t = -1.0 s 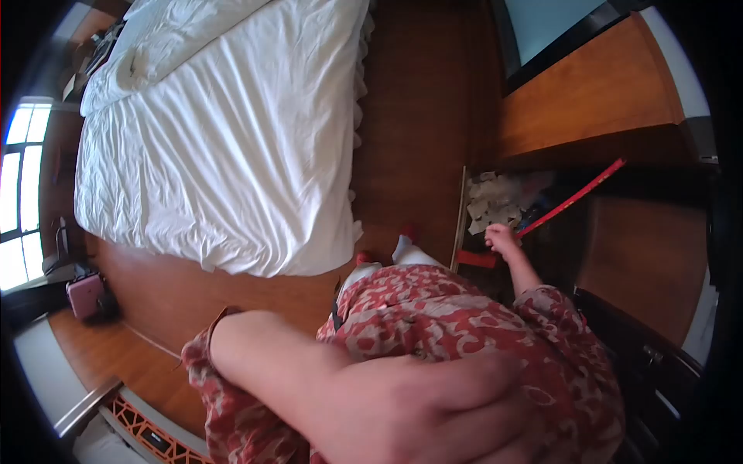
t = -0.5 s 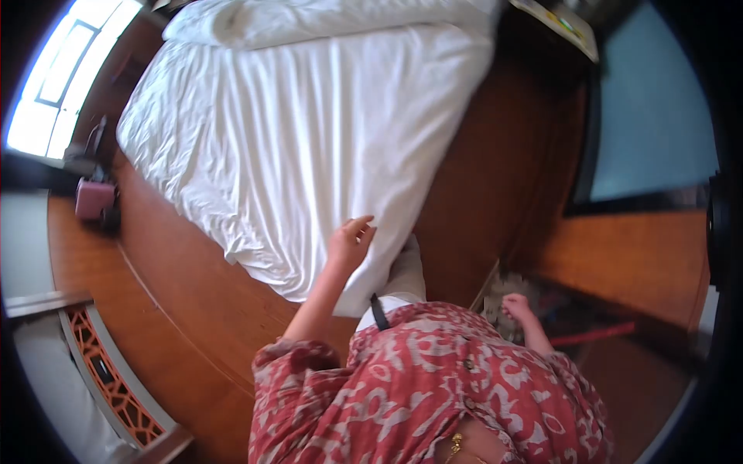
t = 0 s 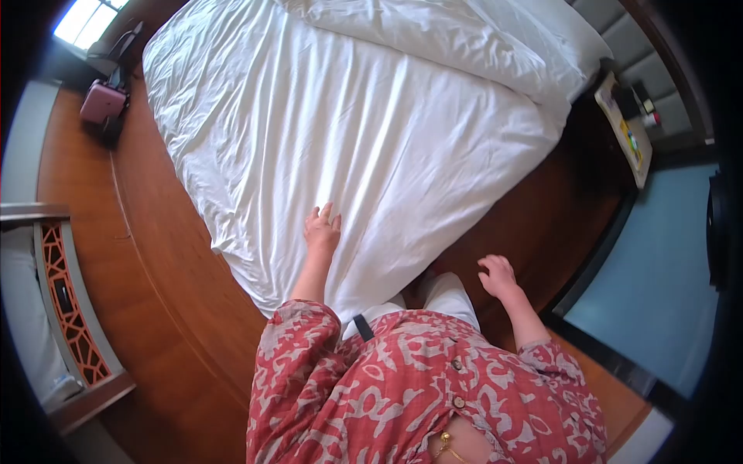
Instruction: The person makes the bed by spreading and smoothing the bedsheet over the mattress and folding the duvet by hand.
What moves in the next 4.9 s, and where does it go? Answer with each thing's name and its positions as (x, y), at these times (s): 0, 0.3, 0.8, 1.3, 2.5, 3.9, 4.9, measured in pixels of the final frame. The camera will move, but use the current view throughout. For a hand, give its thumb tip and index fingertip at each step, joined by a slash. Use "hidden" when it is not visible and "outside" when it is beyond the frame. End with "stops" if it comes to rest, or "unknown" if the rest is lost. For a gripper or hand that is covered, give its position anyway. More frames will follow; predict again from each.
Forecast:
white duvet: (354, 122) (354, 122) (348, 128) (348, 124) (334, 135) (365, 102) (388, 55)
left hand: (339, 218)/(330, 204) (383, 220)/(369, 210) (416, 237)/(403, 229) (337, 161)/(334, 161) (276, 162)/(265, 154) (432, 210)/(416, 194) (481, 49)/(467, 44)
right hand: (482, 275)/(483, 264) (416, 168)/(400, 156) (467, 155)/(462, 150) (510, 166)/(506, 164) (356, 102)/(354, 101) (488, 119)/(483, 114) (529, 42)/(518, 41)

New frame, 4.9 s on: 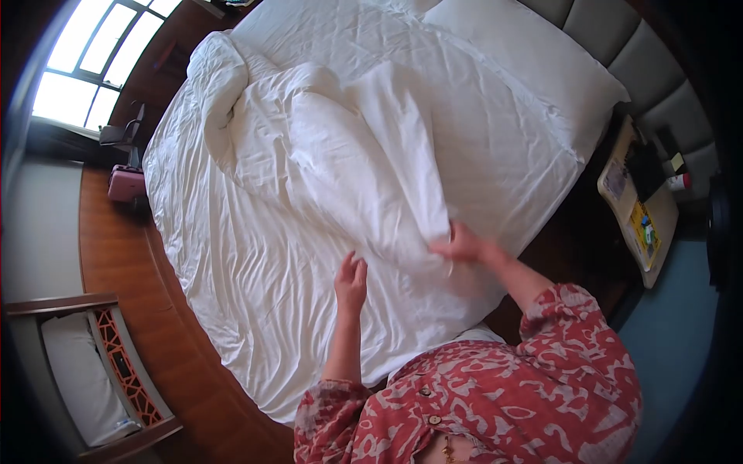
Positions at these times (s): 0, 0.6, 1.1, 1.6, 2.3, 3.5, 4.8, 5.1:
white duvet: (308, 220) (307, 243) (283, 270) (271, 291) (268, 298) (286, 307) (298, 318) (299, 301)
left hand: (365, 264)/(353, 251) (380, 302)/(381, 284) (355, 372)/(355, 371) (352, 372)/(351, 367) (342, 376)/(346, 366) (381, 377)/(381, 376) (374, 385)/(379, 373) (370, 379)/(368, 374)
right hand: (432, 248)/(426, 231) (428, 228)/(429, 200) (429, 269)/(389, 243) (424, 290)/(420, 288) (414, 305)/(412, 288) (470, 323)/(466, 319) (483, 335)/(474, 336) (477, 332)/(467, 328)

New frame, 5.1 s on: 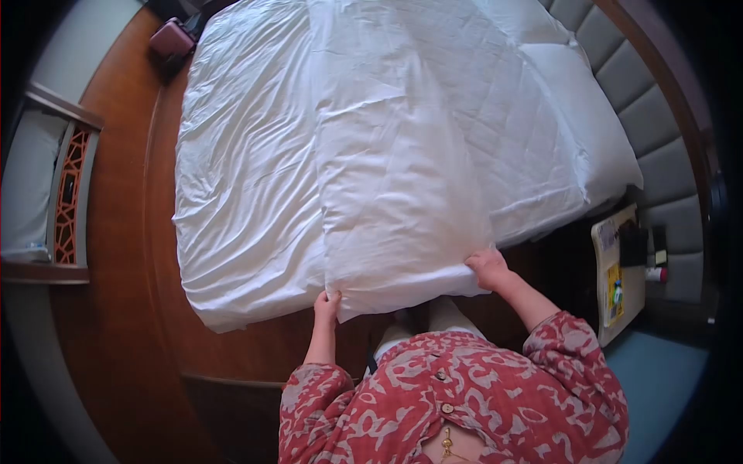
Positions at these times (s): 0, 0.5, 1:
white duvet: (325, 162) (340, 148) (360, 139)
left hand: (339, 291)/(337, 287) (364, 279)/(347, 260) (363, 280)/(329, 267)
right hand: (480, 273)/(471, 266) (459, 236)/(460, 210) (498, 237)/(496, 231)

